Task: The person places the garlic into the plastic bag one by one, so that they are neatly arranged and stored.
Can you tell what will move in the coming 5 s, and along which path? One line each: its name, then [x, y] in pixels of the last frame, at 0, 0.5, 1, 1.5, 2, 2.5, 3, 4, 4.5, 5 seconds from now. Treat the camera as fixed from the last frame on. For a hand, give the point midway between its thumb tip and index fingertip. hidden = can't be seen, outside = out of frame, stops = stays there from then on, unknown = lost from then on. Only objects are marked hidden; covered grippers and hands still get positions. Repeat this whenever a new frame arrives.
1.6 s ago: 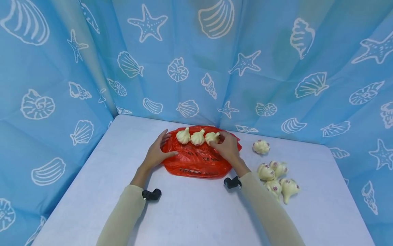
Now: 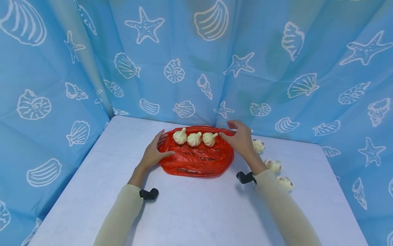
white garlic bulb: [259, 146] [259, 146] [259, 146] [259, 146] [254, 146] [255, 146] [257, 140] [253, 126] [237, 121] [220, 128]
right hand: [226, 128] [247, 125] [258, 132] [257, 136] [257, 140] [258, 140] [257, 139] [251, 125] [237, 120] [221, 127]

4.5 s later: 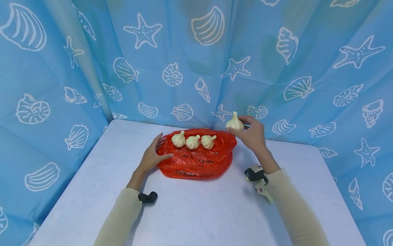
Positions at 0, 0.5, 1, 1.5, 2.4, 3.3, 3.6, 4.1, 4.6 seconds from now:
white garlic bulb: [235, 124] [218, 131] [216, 139] [220, 144] [219, 139] [218, 141] stops
right hand: [234, 123] [219, 129] [216, 137] [219, 140] [220, 137] [219, 140] [219, 140] [219, 141] [221, 137]

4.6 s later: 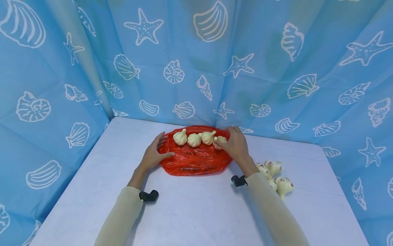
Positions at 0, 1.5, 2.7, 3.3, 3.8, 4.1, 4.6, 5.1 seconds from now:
white garlic bulb: [274, 167] [274, 167] [272, 170] [271, 169] [274, 165] [278, 161] stops
right hand: [223, 136] [267, 144] [271, 169] [270, 168] [273, 164] [276, 160] [278, 157] [276, 156]

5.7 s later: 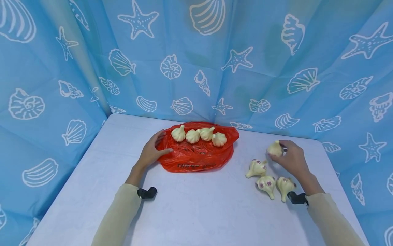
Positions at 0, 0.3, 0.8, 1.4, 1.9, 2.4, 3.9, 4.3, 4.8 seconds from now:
white garlic bulb: [275, 149] [269, 143] [255, 137] [229, 129] [205, 129] [187, 135] [179, 148] stops
right hand: [274, 147] [268, 142] [254, 135] [228, 128] [206, 129] [188, 135] [181, 146] stops

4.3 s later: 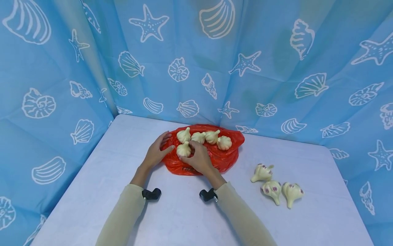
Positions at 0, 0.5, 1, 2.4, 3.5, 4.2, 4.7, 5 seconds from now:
right hand: [187, 148] [186, 149] [185, 149] [186, 149] [216, 134] [251, 143] [259, 152] [261, 155]

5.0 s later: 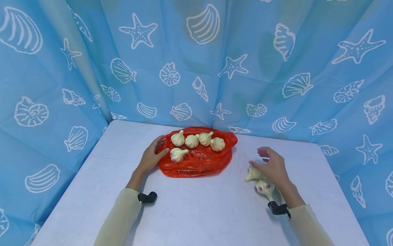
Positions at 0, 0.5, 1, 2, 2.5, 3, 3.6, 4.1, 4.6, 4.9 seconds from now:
white garlic bulb: [254, 173] [254, 173] [254, 172] [253, 160] [254, 162] [252, 161] [253, 165] [252, 163] [253, 155] [254, 154]

